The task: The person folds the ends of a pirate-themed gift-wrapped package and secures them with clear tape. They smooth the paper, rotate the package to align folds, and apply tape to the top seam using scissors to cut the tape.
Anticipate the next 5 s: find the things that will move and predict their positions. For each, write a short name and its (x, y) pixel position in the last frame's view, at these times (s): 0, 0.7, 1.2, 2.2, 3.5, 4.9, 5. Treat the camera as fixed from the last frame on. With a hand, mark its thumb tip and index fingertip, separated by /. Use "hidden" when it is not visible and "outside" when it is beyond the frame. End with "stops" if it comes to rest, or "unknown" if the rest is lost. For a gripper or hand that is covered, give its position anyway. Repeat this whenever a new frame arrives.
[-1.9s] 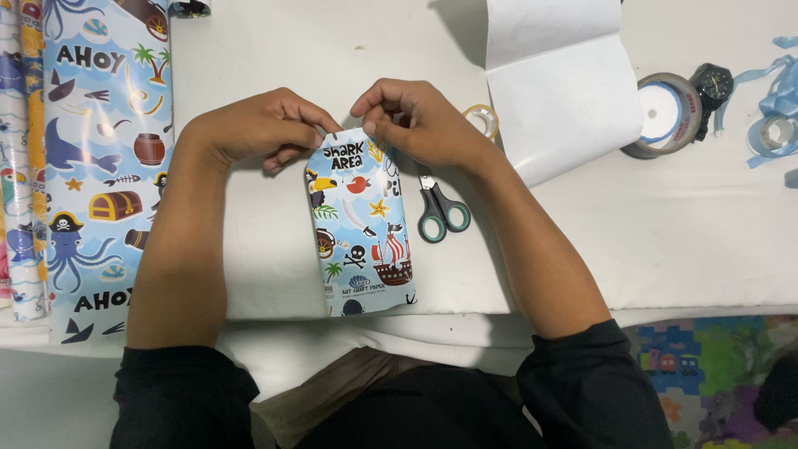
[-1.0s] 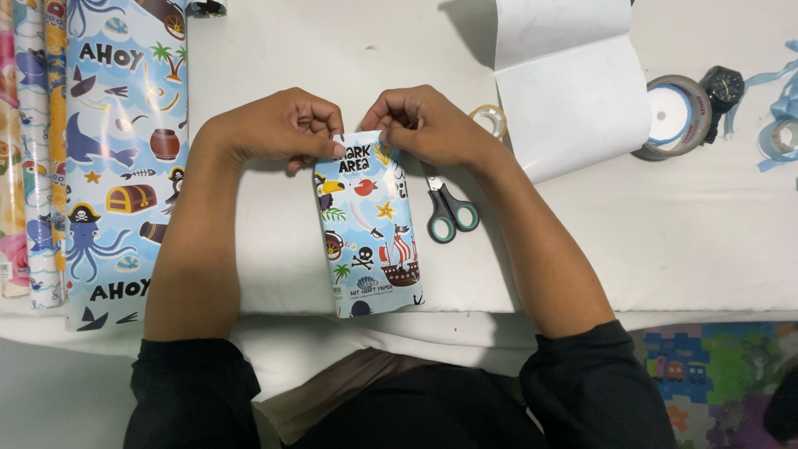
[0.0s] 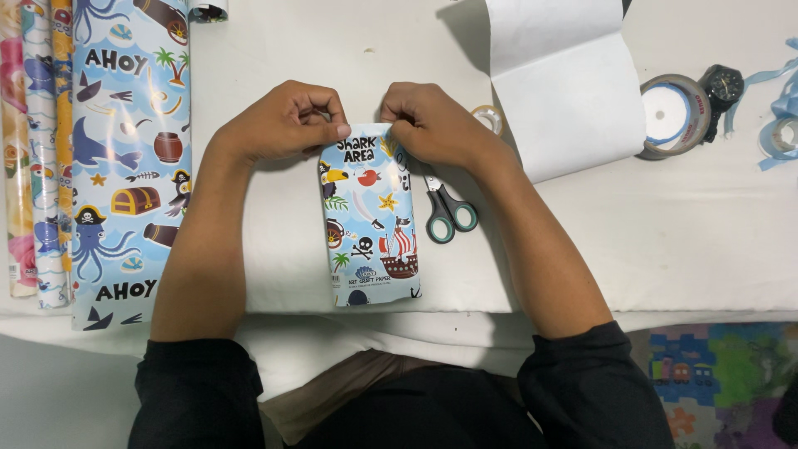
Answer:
pirate-print wrapped package: (368, 216) (371, 212) (373, 205) (373, 198) (375, 210) stops
left hand: (346, 136)/(337, 138) (349, 131)/(342, 132) (354, 130)/(342, 127) (337, 134)/(334, 116) (332, 141)/(327, 130) (330, 142)/(325, 145) (329, 143)/(324, 148)
right hand: (400, 125)/(393, 127) (407, 126)/(385, 125) (400, 117)/(379, 112) (388, 124)/(394, 106) (386, 126)/(390, 126) stops

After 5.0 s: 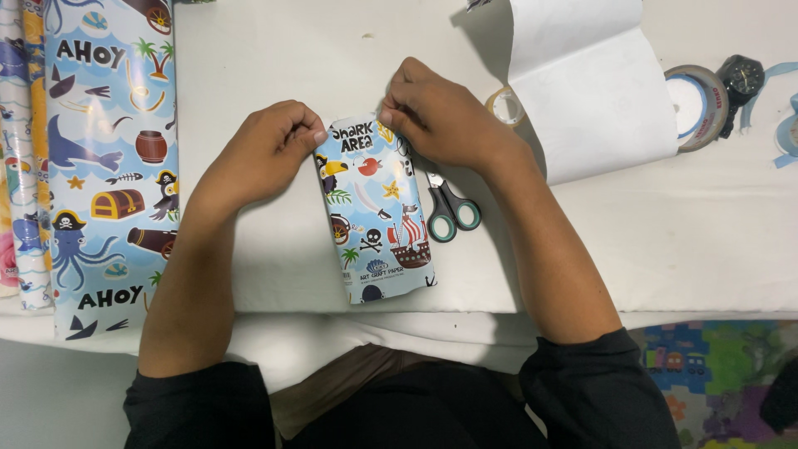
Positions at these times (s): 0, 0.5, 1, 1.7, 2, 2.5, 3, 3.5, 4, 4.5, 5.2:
pirate-print wrapped package: (373, 208) (373, 210) (374, 212) (378, 212) (376, 213) (376, 213) (374, 213) (370, 206) (368, 207) (352, 200) (281, 147)
left hand: (322, 135)/(317, 140) (326, 130)/(323, 137) (338, 153)/(335, 137) (331, 159)/(345, 145) (332, 156)/(322, 146) (325, 140)/(306, 148) (324, 141)/(307, 142) (319, 121)/(315, 126) (322, 124)/(298, 104) (316, 107)/(286, 83) (356, 176)/(343, 123)
right hand: (382, 114)/(392, 117) (377, 125)/(388, 121) (375, 134)/(384, 124) (380, 124)/(376, 115) (378, 126)/(370, 115) (376, 125)/(369, 114) (371, 119)/(385, 105) (386, 115)/(394, 111) (383, 118)/(388, 113) (376, 108)/(384, 109) (363, 115)/(371, 120)

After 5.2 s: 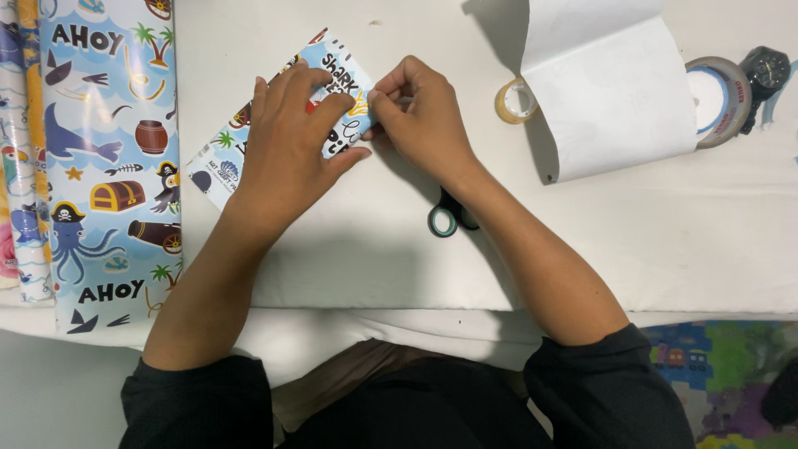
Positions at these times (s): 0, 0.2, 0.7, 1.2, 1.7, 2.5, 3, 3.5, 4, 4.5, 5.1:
pirate-print wrapped package: (284, 125) (270, 130) (264, 133) (279, 155) (283, 163) (288, 168) (287, 169) (288, 170) (289, 172) (295, 174) (296, 176)
left hand: (363, 158)/(350, 101) (343, 156)/(341, 114) (338, 160)/(349, 129) (338, 196)/(344, 185) (350, 214)/(348, 198) (343, 235)/(341, 230) (348, 238)/(336, 230) (348, 241)/(337, 232) (348, 238)/(330, 232) (350, 243)/(345, 235) (351, 258)/(350, 246)
right hand: (372, 93)/(381, 98) (371, 120)/(368, 110) (368, 144)/(370, 135) (365, 208)/(370, 196) (363, 212)/(365, 202) (361, 226)/(359, 217) (350, 225)/(352, 216) (354, 226)/(353, 216) (349, 240)/(355, 230) (360, 241)/(363, 224) (360, 249)/(368, 239)

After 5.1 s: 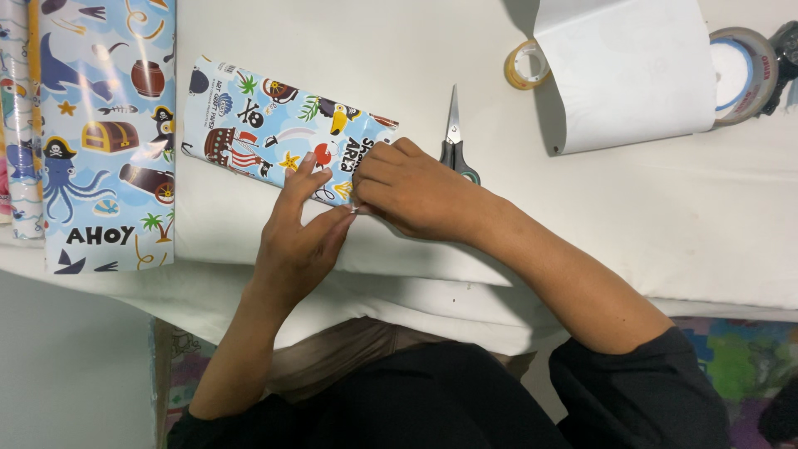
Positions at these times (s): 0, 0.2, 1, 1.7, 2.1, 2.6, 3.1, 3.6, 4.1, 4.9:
left hand: (350, 222)/(349, 210) (345, 223)/(351, 212) (348, 220)/(346, 211) (339, 216)/(333, 213) (342, 216)/(336, 211) (348, 223)/(343, 213) (337, 229)/(342, 219) (339, 225)/(335, 221) (338, 222)/(330, 217) (337, 215)/(313, 202)
right hand: (360, 213)/(369, 202) (363, 231)/(370, 221) (367, 224)/(360, 207) (351, 216)/(360, 203) (350, 216)/(359, 202) (367, 222)/(352, 219) (358, 228)/(358, 218) (358, 218)/(356, 210) (349, 221)/(356, 211) (349, 219)/(358, 212)

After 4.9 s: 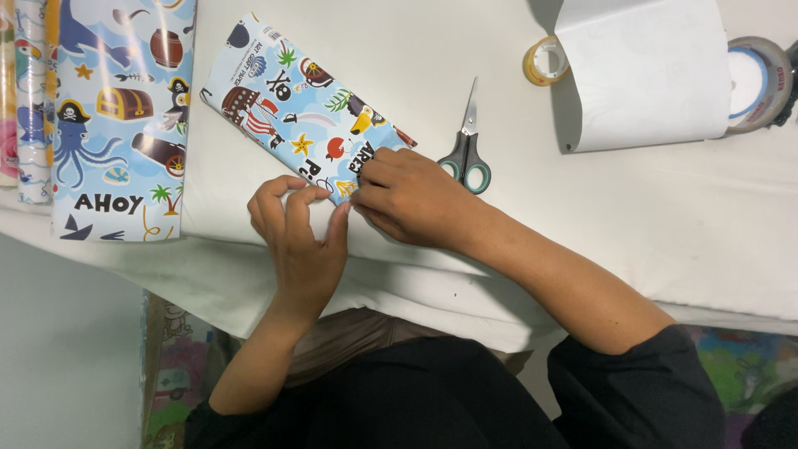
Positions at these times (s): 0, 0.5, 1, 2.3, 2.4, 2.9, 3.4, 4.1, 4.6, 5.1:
pirate-print wrapped package: (305, 114) (305, 112) (304, 113) (298, 122) (299, 137) (294, 170) (339, 186) (334, 196) stops
left hand: (349, 206)/(326, 192) (345, 214)/(352, 199) (368, 171)/(386, 157) (387, 145)/(390, 125) (385, 143)/(386, 127) (374, 122)/(363, 123) (372, 109)/(371, 103) (372, 112)/(355, 107) (376, 118)/(366, 117) (382, 113)/(379, 108)
right hand: (361, 211)/(371, 205) (400, 159)/(405, 149) (407, 156)/(421, 150) (401, 138)/(408, 132) (401, 138)/(407, 131) (393, 144)/(409, 124) (394, 144)/(401, 108) (390, 142)/(394, 114) (392, 127)/(399, 128) (396, 123)/(402, 125)

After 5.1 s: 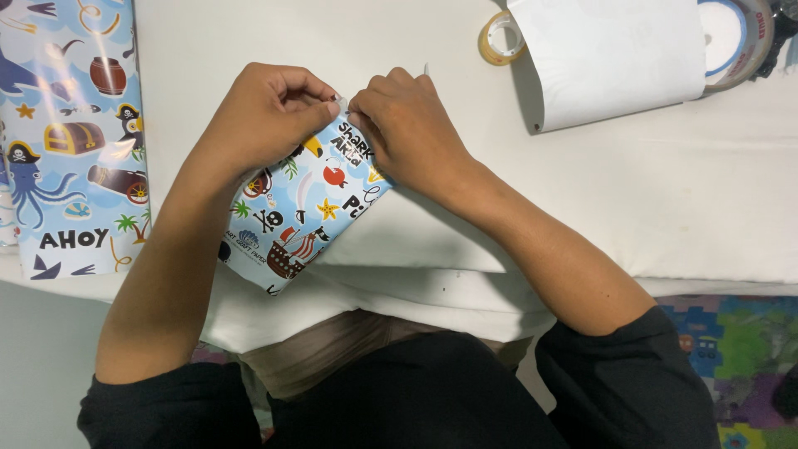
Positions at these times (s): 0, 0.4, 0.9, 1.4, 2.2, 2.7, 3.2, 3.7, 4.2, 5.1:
pirate-print wrapped package: (305, 196) (306, 197) (304, 198) (304, 196) (311, 193) (323, 196) (326, 200) (326, 205) (327, 207) (355, 207)
left hand: (337, 111)/(336, 107) (331, 112)/(331, 106) (329, 126)/(332, 118) (326, 128)/(333, 120) (329, 116)/(324, 106) (320, 104)/(319, 97) (320, 103)/(320, 89) (316, 110)/(315, 102) (320, 119)/(317, 110) (312, 124)/(307, 117)
right hand: (353, 119)/(360, 120) (349, 120)/(353, 114) (354, 125)/(356, 118) (354, 126)/(351, 118) (356, 113)/(349, 103) (353, 104)/(350, 85) (356, 113)/(342, 97) (347, 116)/(355, 109) (348, 118)/(356, 113) (332, 159)/(333, 126)

